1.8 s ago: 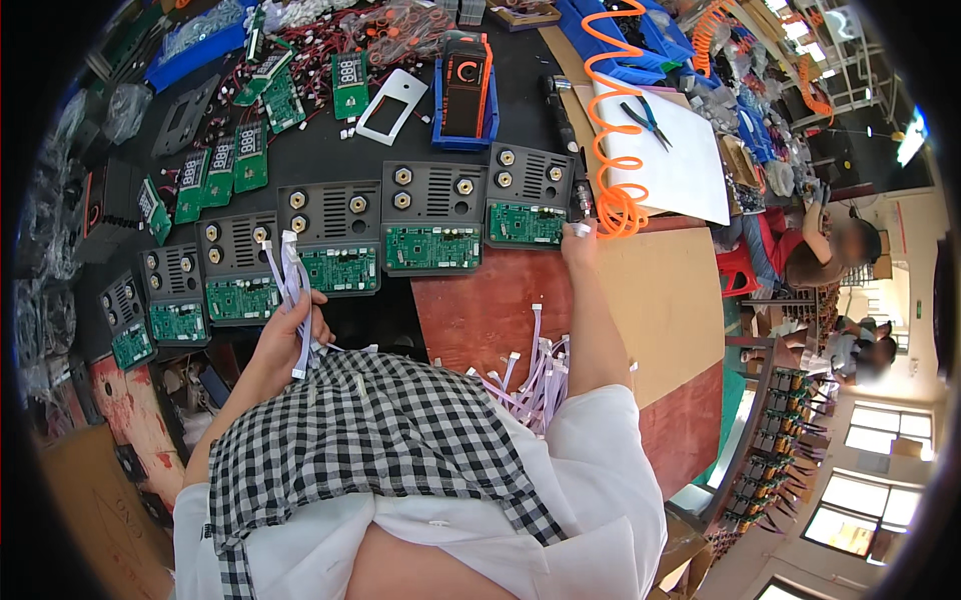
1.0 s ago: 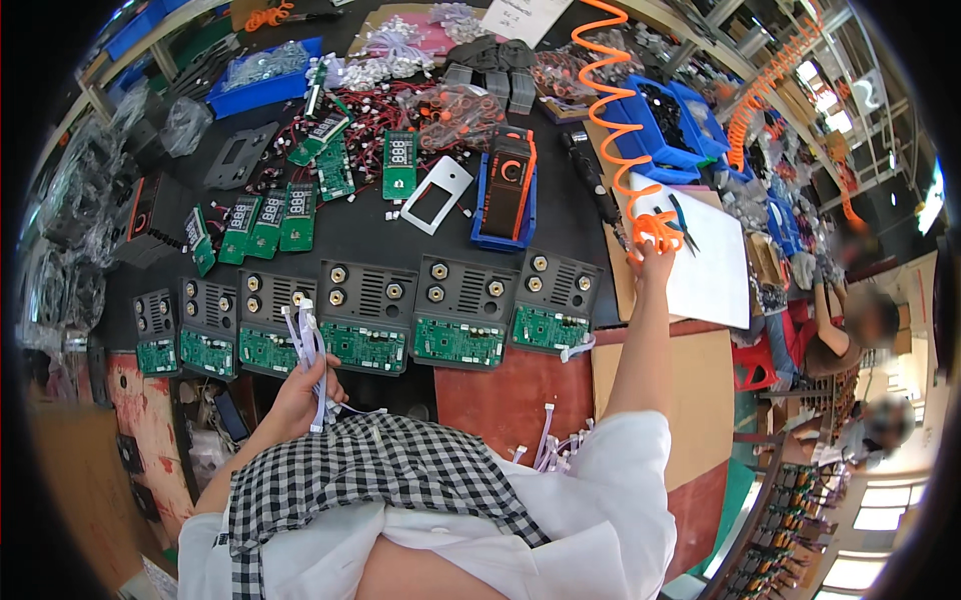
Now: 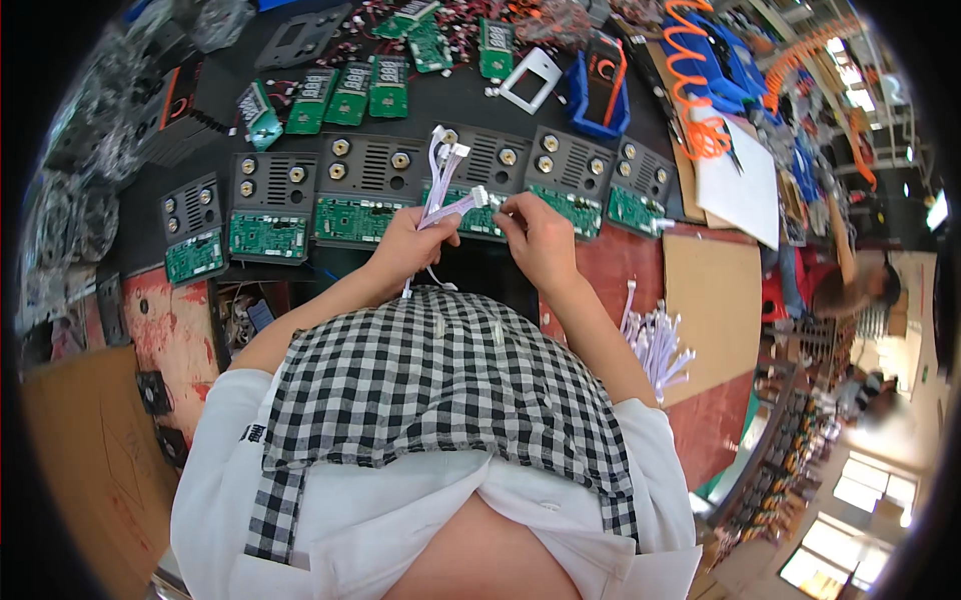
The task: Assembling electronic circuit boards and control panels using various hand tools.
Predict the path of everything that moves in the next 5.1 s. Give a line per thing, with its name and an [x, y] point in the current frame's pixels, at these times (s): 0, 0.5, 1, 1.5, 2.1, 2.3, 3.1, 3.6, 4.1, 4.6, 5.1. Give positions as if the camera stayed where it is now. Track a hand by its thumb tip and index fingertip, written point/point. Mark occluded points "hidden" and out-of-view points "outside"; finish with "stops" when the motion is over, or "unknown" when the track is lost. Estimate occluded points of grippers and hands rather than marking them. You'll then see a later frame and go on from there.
bunch of white ribbon cables: [435, 210] [484, 222] [415, 213] [414, 213] [420, 225] [409, 234] [345, 227] [343, 227] [370, 225] [378, 240] [339, 245]
white ribbon cable: hidden [504, 257] [572, 240] [574, 233] stops
white ribbon cable: hidden hidden hidden hidden hidden hidden [571, 237] [569, 226] [573, 218] [562, 218] [562, 218]
left hand: [456, 219]/[452, 244] [480, 244]/[488, 248] [421, 215]/[440, 231] [421, 216]/[442, 231] [427, 238]/[437, 248] [417, 243]/[430, 251] [358, 233]/[364, 241] [354, 227]/[365, 237] [359, 216]/[389, 235] [396, 240]/[398, 251] [362, 258]/[370, 271]
right hand: [500, 219]/[508, 208] [535, 272]/[540, 264] [602, 222]/[610, 229] [594, 221]/[604, 228] [544, 205]/[549, 185] [449, 201]/[447, 181] [530, 222]/[539, 227] [522, 218]/[533, 226] [520, 222]/[542, 219] [507, 237]/[523, 231] [432, 265]/[438, 256]

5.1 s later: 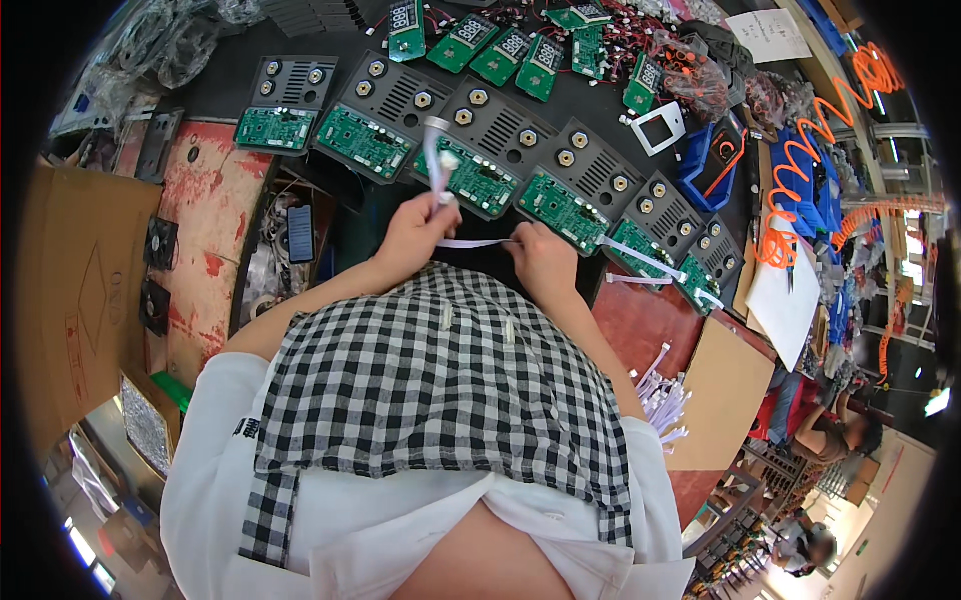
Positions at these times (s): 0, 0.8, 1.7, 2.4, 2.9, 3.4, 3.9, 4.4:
bunch of white ribbon cables: [438, 183] [443, 184] [437, 179] [376, 203] [342, 173] stops
white ribbon cable: [475, 243] [554, 218] [553, 217] [539, 216] stops
white ribbon cable: hidden hidden hidden [369, 170] [470, 179] [472, 175] [480, 173] [474, 156]
left hand: [455, 206]/[455, 222] [449, 195]/[457, 208] [440, 194]/[446, 211] [369, 216]/[376, 228] [346, 166]/[363, 180] [348, 148]/[371, 160] stops
right hand: [510, 245]/[519, 240] [518, 203]/[528, 212] [514, 203]/[537, 210] [411, 180]/[411, 165] [445, 182]/[448, 185] [442, 177]/[447, 186] [446, 175]/[457, 189] [439, 174]/[446, 185]

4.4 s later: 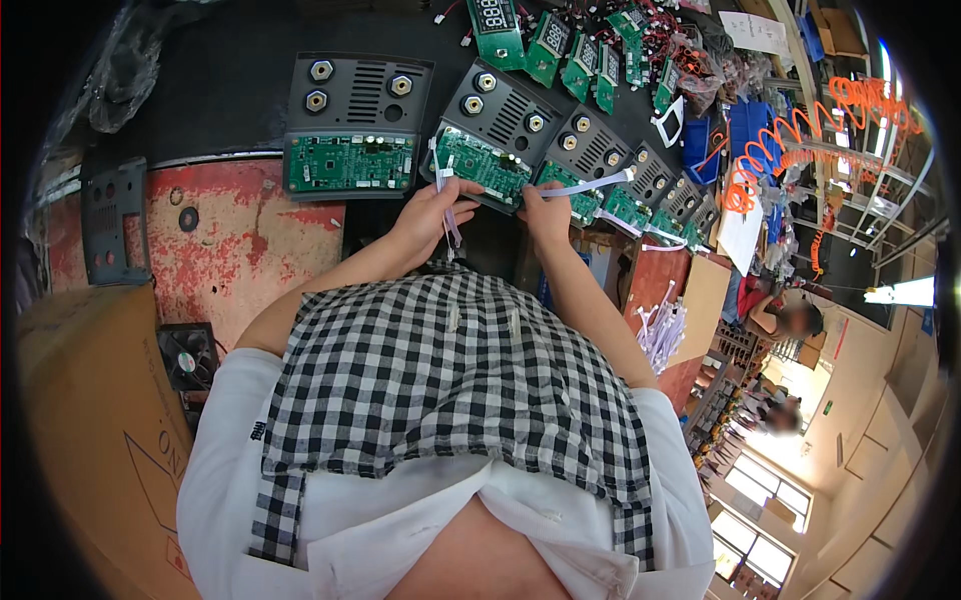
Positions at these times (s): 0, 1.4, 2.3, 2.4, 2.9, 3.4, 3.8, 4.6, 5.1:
grey control panel with circuit board: [356, 126] [356, 126] [351, 128] [345, 127] [407, 211] [421, 360] [419, 528] [348, 495] [360, 503]
grey control panel with circuit board: [494, 136] [504, 123] [504, 123] [504, 123] [504, 123] [504, 123] [501, 145] [345, 305] [316, 343]
bunch of white ribbon cables: [446, 204] [404, 213] [350, 224] [354, 233] [447, 295] [448, 354] [350, 490] [306, 387] [339, 387]
white ribbon cable: hidden [440, 241] [492, 191] [494, 185] [501, 223] [516, 220] [368, 428] hidden hidden
left hand: [453, 178]/[477, 189] [421, 208]/[442, 232] [374, 192]/[390, 202] [381, 200]/[393, 205] [467, 257]/[472, 260] [458, 331]/[453, 324] [359, 493]/[332, 531] [306, 397]/[299, 397] [343, 400]/[340, 402]
right hand: [527, 187]/[533, 196] [477, 219]/[471, 212] [447, 154]/[460, 155] [450, 148]/[462, 151] [488, 177]/[499, 170] [462, 258]/[462, 238] [476, 212]/[459, 168] [377, 220]/[343, 198] [329, 257]/[304, 218]

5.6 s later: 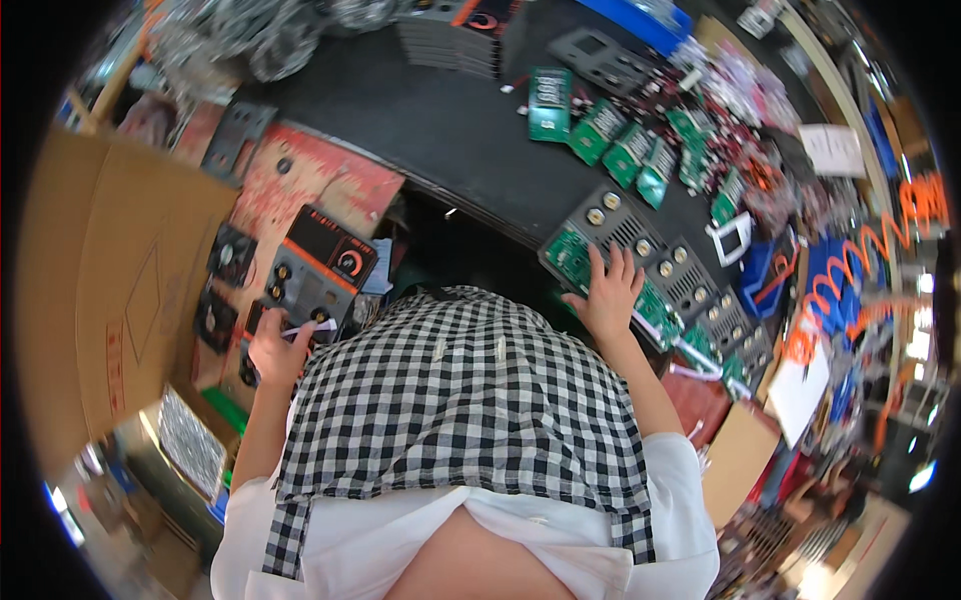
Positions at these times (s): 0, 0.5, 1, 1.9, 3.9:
grey control panel with circuit board: [601, 240] [549, 203] [484, 164] [484, 163] [451, 160]
grey control panel with circuit board: [673, 288] [673, 288] [673, 288] [587, 229] [558, 203]
grey control panel with circuit board: [716, 330] [716, 330] [716, 330] [716, 330] [629, 260]
bunch of white ribbon cables: [300, 330] [401, 185] [477, 213] [500, 207] [525, 238]
white ribbon cable: [695, 354] [695, 354] [695, 354] [586, 315] [621, 310]
white ribbon cable: [647, 325] [548, 312] [465, 241] stops
left hand: [309, 327]/[288, 317] [412, 183]/[409, 168] [475, 203]/[487, 186] [490, 199]/[495, 194] [517, 245]/[545, 224]
right hand: [574, 294]/[596, 250] [582, 240]/[574, 216] [534, 222]/[559, 203] [631, 247]/[618, 244] [659, 247]/[658, 249]

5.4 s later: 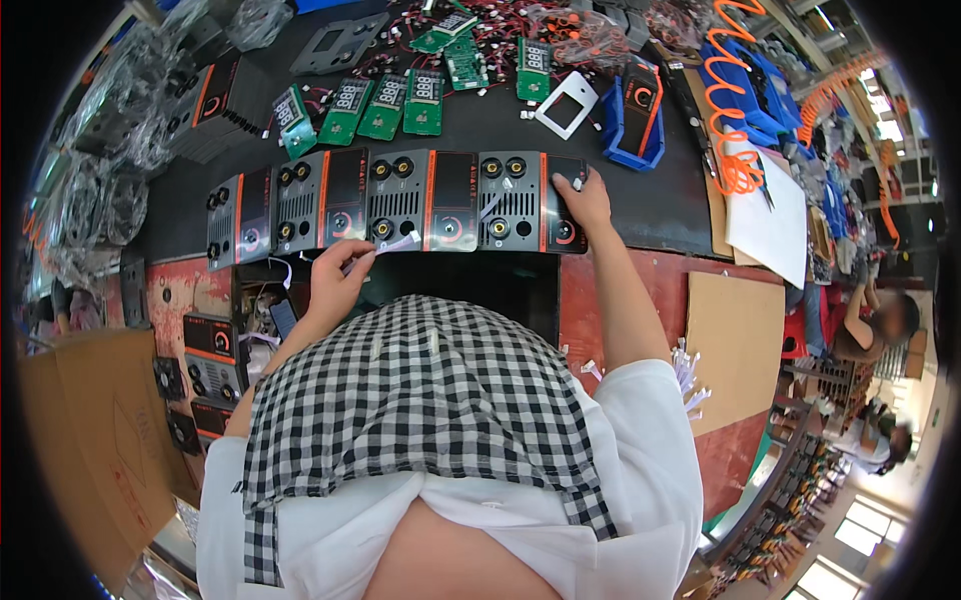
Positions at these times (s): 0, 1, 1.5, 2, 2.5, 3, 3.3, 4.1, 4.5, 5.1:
white ribbon cable: [578, 180] [611, 186] stops
white rectangular display film: [566, 105] [566, 105] [577, 105] [441, 71] [220, 364] outside hidden hidden hidden hidden
left hand: [372, 260]/[373, 251] [398, 298]/[399, 286] [357, 279]/[355, 276] [326, 280]/[326, 273] [229, 424]/[231, 408] outside outside outside outside outside
right hand: [559, 180]/[591, 165] [687, 416]/[694, 414] [562, 132]/[575, 116] [421, 127]/[431, 122] [266, 432]/[262, 440] [278, 499]/[272, 504] [301, 500]/[298, 507] [336, 339]/[330, 334] [345, 333]/[341, 327] [351, 316]/[350, 309]

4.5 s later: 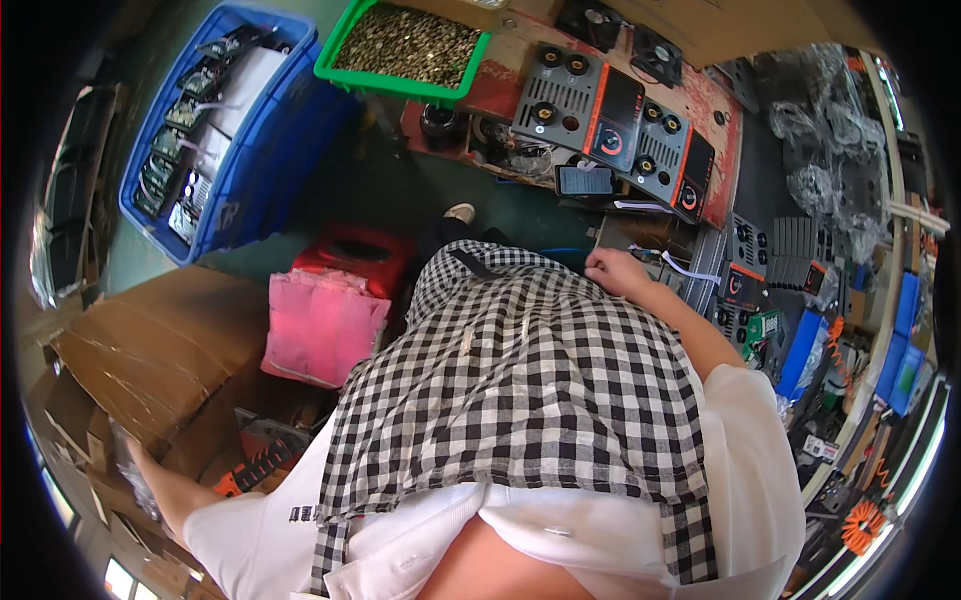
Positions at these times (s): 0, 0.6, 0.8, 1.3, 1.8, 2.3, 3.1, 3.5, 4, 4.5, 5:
handful of black and orange knobs: hidden hidden hidden hidden hidden hidden [721, 482] [694, 416] [668, 422] [639, 448] [600, 458]
black and orange knob: hidden hidden hidden hidden hidden hidden hidden hidden hidden [643, 489] [622, 502]
left hand: [140, 429]/[139, 432] [174, 266]/[183, 264] [476, 218]/[480, 210] [573, 230]/[568, 228] [603, 336]/[597, 326] [613, 356]/[608, 346] [648, 372]/[634, 365] [716, 392]/[699, 425] [695, 414]/[689, 438] [665, 449]/[653, 460] [622, 464]/[603, 474]
right hand: [590, 273]/[593, 267] [604, 287]/[607, 285] [611, 313]/[614, 309] [700, 444]/[701, 445] [704, 467]/[706, 470] [702, 468]/[710, 470] [733, 483]/[730, 479] [683, 428]/[704, 415] [661, 447]/[683, 441] [639, 488]/[649, 485] [619, 499]/[626, 502]

